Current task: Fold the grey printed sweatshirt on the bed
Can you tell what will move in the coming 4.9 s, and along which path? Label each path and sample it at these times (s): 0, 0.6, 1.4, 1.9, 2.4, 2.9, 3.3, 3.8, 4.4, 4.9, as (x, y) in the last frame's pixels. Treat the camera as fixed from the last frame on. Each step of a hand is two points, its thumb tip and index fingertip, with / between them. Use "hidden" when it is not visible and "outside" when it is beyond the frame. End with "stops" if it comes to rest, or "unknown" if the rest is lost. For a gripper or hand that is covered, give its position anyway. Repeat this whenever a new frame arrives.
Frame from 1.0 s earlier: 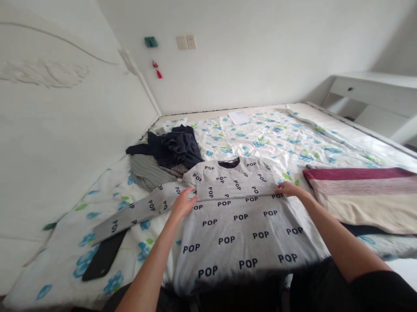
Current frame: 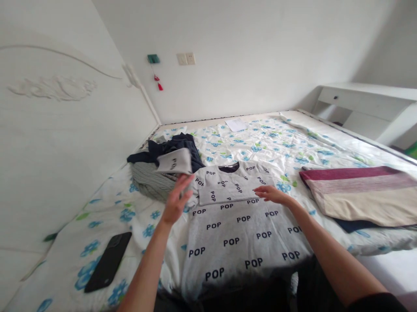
left hand: (187, 189)/(190, 179) (201, 210)/(205, 208) (203, 200)/(204, 197) (204, 184)/(209, 178) (203, 179)/(199, 181) (197, 193)/(193, 186) (202, 208)/(205, 201) (201, 206)/(204, 203) (195, 210)/(198, 209) (198, 206)/(198, 204)
right hand: (256, 195)/(254, 193) (267, 184)/(266, 180) (271, 189)/(270, 188) (271, 187)/(272, 184) (274, 186)/(273, 183) (271, 188)/(271, 184) (271, 189)/(271, 184) (272, 188)/(273, 184) (273, 190)/(272, 184) (270, 178)/(269, 173)

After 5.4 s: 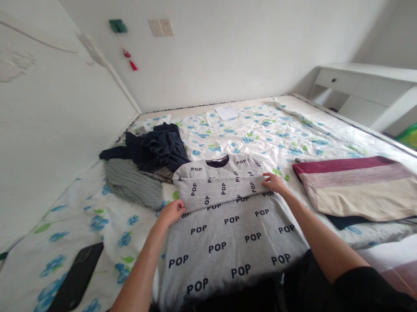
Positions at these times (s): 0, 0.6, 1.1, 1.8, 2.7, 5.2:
left hand: (184, 210)/(182, 210) (179, 205)/(181, 204) (182, 208)/(184, 207) (186, 208)/(183, 212) (181, 172)/(181, 176) (181, 182)/(176, 183)
right hand: (264, 183)/(263, 176) (262, 169)/(261, 163) (262, 179)/(261, 173) (264, 182)/(263, 176) (259, 179)/(261, 178) (253, 178)/(257, 179)

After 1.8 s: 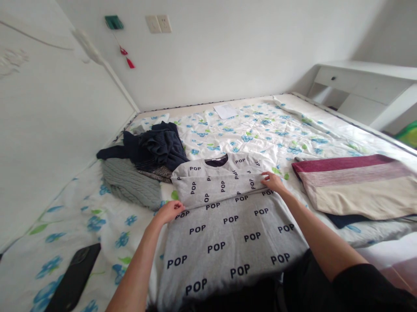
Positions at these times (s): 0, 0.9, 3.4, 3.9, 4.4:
grey POP-print sweatshirt: (228, 218) (228, 216) (227, 215) (228, 221) (232, 232)
left hand: (185, 208)/(182, 211) (180, 171)/(180, 175) (179, 181)/(175, 183) (174, 227)/(167, 228) (168, 292)/(158, 282)
right hand: (264, 181)/(262, 175) (258, 178)/(260, 177) (253, 177)/(257, 178) (271, 213)/(276, 206) (293, 237)/(304, 233)

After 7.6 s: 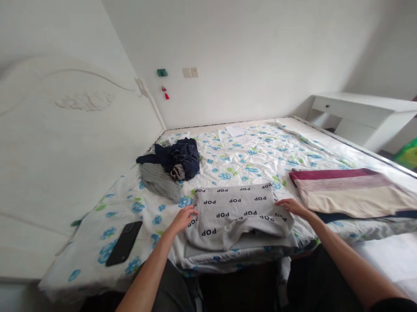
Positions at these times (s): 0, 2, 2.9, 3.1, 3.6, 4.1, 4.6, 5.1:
grey POP-print sweatshirt: (238, 215) (238, 215) (239, 215) (238, 215) (238, 216) (239, 215) (235, 202) (241, 202)
left hand: (195, 216)/(198, 214) (200, 195)/(199, 197) (198, 209)/(199, 207) (210, 239)/(215, 234) (213, 246)/(212, 247) (203, 223)/(198, 227) (186, 198)/(190, 198) (202, 217)/(201, 211)
right hand: (279, 207)/(276, 205) (268, 187)/(273, 193) (276, 207)/(273, 199) (274, 236)/(265, 231) (277, 234)/(277, 237) (273, 214)/(278, 217) (282, 186)/(275, 193) (286, 201)/(286, 203)

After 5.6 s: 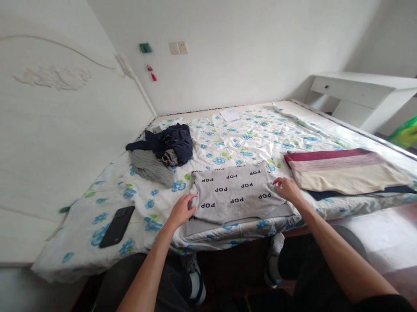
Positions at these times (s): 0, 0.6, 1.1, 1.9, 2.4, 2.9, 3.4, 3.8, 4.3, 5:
left hand: (193, 206)/(196, 197) (225, 220)/(228, 217) (224, 220)/(230, 217) (224, 221)/(229, 219) (224, 222)/(229, 219) (223, 222)/(227, 219) (223, 225)/(234, 217) (225, 228)/(233, 221) (215, 195)/(221, 191) (199, 171)/(196, 167)
right hand: (276, 187)/(273, 184) (257, 217)/(249, 214) (251, 214)/(246, 212) (238, 215)/(231, 210) (236, 218)/(235, 212) (237, 207)/(232, 207) (253, 207)/(248, 207) (264, 222)/(255, 217) (260, 222)/(256, 220) (251, 212)/(255, 213)

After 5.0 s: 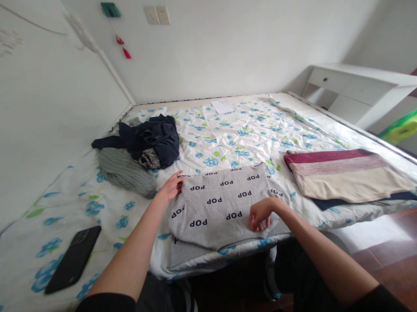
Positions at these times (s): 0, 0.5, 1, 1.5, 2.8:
left hand: (187, 179)/(184, 172) (188, 180)/(185, 172) (194, 181)/(196, 172) (203, 187)/(204, 178) (201, 187)/(202, 178)
right hand: (252, 232)/(256, 231) (259, 168)/(263, 169) (259, 170)/(264, 168) (220, 176)/(218, 166) (256, 167)/(258, 168)

